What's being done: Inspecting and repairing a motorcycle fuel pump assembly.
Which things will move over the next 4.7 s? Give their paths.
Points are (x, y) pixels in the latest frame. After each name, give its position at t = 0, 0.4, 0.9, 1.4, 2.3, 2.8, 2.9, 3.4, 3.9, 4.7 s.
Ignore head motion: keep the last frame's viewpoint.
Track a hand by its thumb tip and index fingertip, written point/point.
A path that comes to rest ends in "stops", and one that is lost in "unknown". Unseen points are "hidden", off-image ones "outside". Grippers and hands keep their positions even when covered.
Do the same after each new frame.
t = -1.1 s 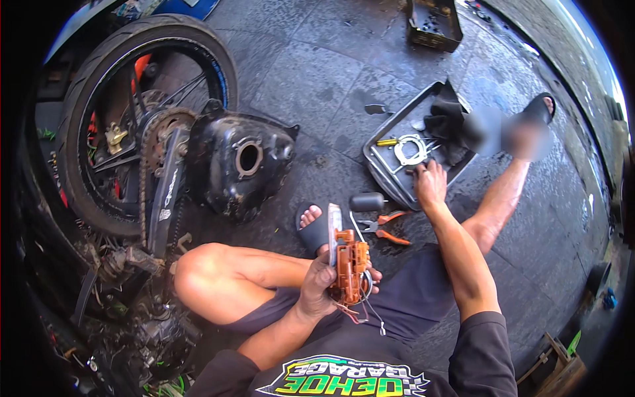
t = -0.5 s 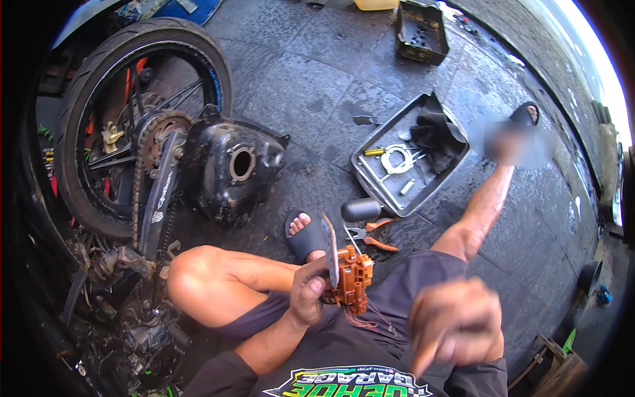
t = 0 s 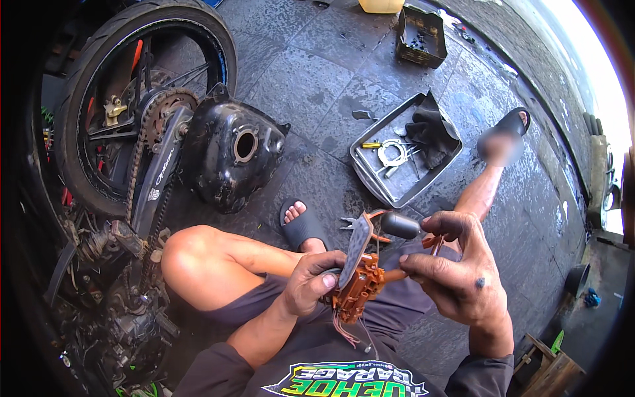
orange fuel pump assembly: (359, 280) (361, 290) (362, 293) (368, 286) (372, 275) (368, 277) (369, 277) (365, 279) (369, 275) (360, 249)
orange plastic connector pipe: (433, 250) (411, 268) (382, 296) (380, 292) (384, 282) (382, 282) (384, 283) (380, 284) (382, 279) (377, 241)
left hand: (333, 276)/(358, 269) (338, 284)/(362, 280) (347, 302)/(368, 282) (358, 303)/(371, 283) (368, 296)/(365, 273) (357, 294)/(368, 280) (357, 294)/(368, 280) (360, 293)/(364, 282) (367, 285)/(367, 275) (347, 267)/(356, 250)
right hand: (417, 281)/(405, 263) (406, 298)/(386, 288) (401, 297)/(379, 278) (398, 281)/(395, 266) (398, 261)/(402, 249) (390, 260)/(384, 230) (394, 254)/(385, 230) (383, 252)/(378, 248) (387, 246)/(385, 240) (384, 297)/(383, 282)

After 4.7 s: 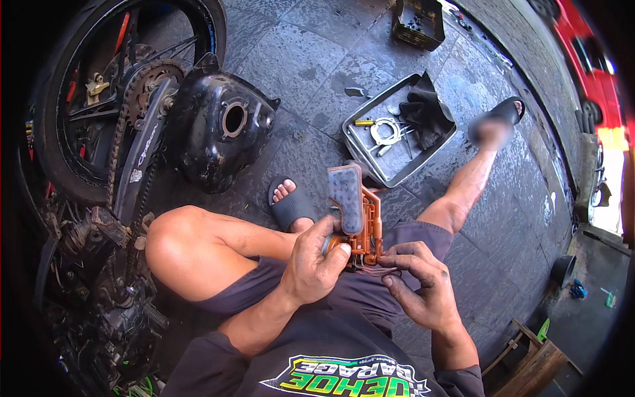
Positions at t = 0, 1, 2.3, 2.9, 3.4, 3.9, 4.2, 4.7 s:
orange fuel pump assembly: (358, 228) (350, 227) (355, 230) (354, 231) (342, 236) (344, 248) (344, 257) (345, 259)
orange plastic connector pipe: (377, 220) (364, 210) (373, 219) (368, 217) (352, 220) (350, 231) (353, 236) (354, 245)
left hand: (346, 248)/(354, 230) (336, 242)/(352, 209) (346, 255)/(353, 205) (340, 249)/(355, 214) (316, 251)/(350, 218) (309, 257)/(358, 234) (312, 264)/(363, 242) (316, 275)/(348, 228)
right hand: (385, 280)/(384, 263) (429, 255)/(433, 232) (396, 276)/(404, 267) (394, 275)/(398, 267) (426, 276)/(429, 242) (365, 305)/(374, 289) (387, 302)/(394, 290) (381, 303)/(386, 294)

